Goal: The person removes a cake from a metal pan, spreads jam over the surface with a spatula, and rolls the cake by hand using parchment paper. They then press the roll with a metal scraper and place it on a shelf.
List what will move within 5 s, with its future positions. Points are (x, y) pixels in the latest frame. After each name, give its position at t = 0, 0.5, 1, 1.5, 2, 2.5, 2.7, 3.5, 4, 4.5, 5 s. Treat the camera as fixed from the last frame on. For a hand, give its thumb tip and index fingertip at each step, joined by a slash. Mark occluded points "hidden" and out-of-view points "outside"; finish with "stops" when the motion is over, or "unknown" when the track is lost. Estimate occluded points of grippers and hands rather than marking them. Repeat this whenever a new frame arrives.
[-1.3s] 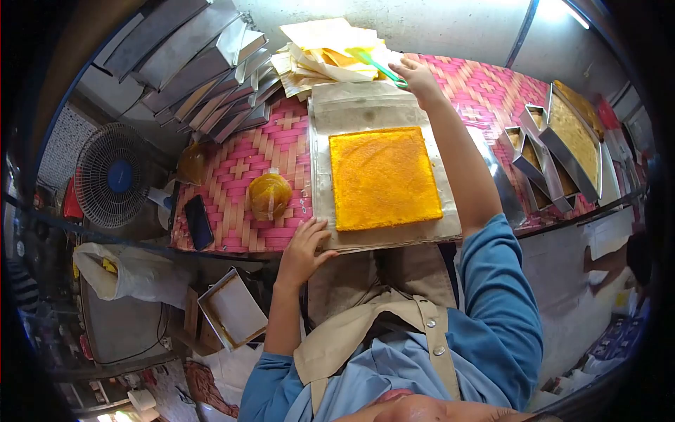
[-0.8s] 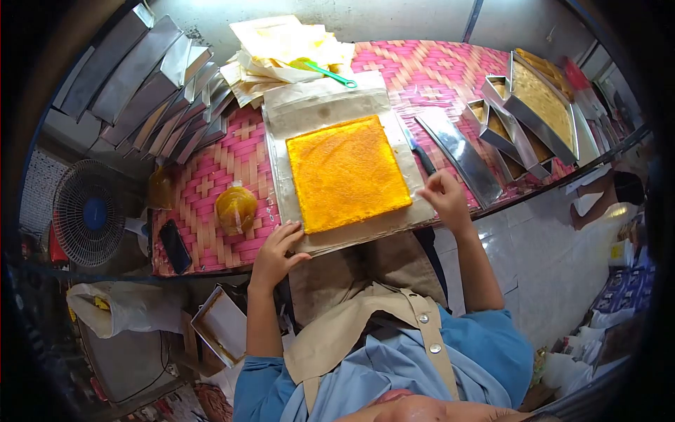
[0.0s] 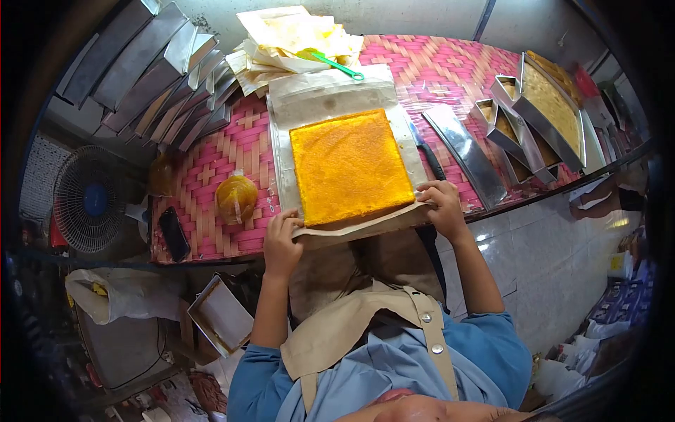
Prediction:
jam-covered sponge cake: (350, 169) (356, 207) (351, 185) (345, 161) hidden hidden hidden hidden hidden (358, 176) (358, 176)
brown parchment sheet: (361, 226) (349, 155) (360, 220) (352, 193) (347, 156) (336, 127) (335, 132) (366, 196) (359, 207) (343, 137) (344, 144)
long metal scraper: (465, 154) (465, 154) (465, 154) (465, 154) (465, 154) (465, 154) (465, 154) (462, 143) (464, 133) (463, 82) (365, 216)
left hand: (296, 235)/(298, 225) (311, 259)/(305, 263) (303, 232)/(299, 226) (298, 193)/(290, 190) (290, 147)/(283, 148) (284, 114)/(269, 108) (348, 195)/(337, 173) (367, 196)/(382, 140) (293, 216)/(261, 196) (295, 168)/(332, 143) (356, 244)/(360, 229)
right hand: (427, 207)/(424, 201) (426, 235)/(430, 232) (415, 200)/(419, 199) (405, 164)/(408, 163) (397, 124)/(403, 125) (336, 162)/(333, 129) (325, 135)/(333, 121) (473, 174)/(485, 152) (479, 161)/(480, 147) (484, 142)/(497, 144) (387, 215)/(387, 212)

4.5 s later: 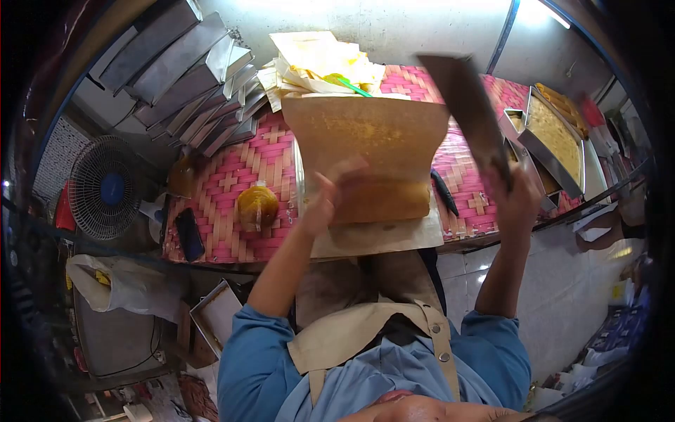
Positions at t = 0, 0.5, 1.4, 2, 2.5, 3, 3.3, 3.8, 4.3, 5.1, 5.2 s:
brown parchment sheet: (367, 158) (362, 167) (371, 151) (368, 198) (370, 189) (368, 180) (379, 171) (379, 177) (375, 225) (234, 245) (194, 284)
long metal scraper: (474, 116) (380, 232) (422, 220) (384, 184) (375, 221) (371, 207) (380, 209) (378, 265) (475, 176) stops
left hand: (325, 181)/(357, 163) (367, 259)/(372, 246) (348, 109)/(343, 101) (367, 249)/(370, 241) (384, 254)/(389, 235) (383, 248)/(388, 233) (395, 204)/(387, 183) (378, 196)/(369, 165) (388, 276)/(388, 248) (265, 262)/(280, 239) (235, 259)/(250, 239)
right hand: (488, 169)/(500, 171) (399, 233)/(400, 230) (454, 243)/(460, 236) (403, 185)/(402, 182) (379, 223)/(370, 214) (370, 211)/(364, 201) (371, 213)/(366, 201) (399, 264)/(393, 257) (430, 175)/(432, 161) (316, 355)/(270, 336) (318, 380)/(266, 388)

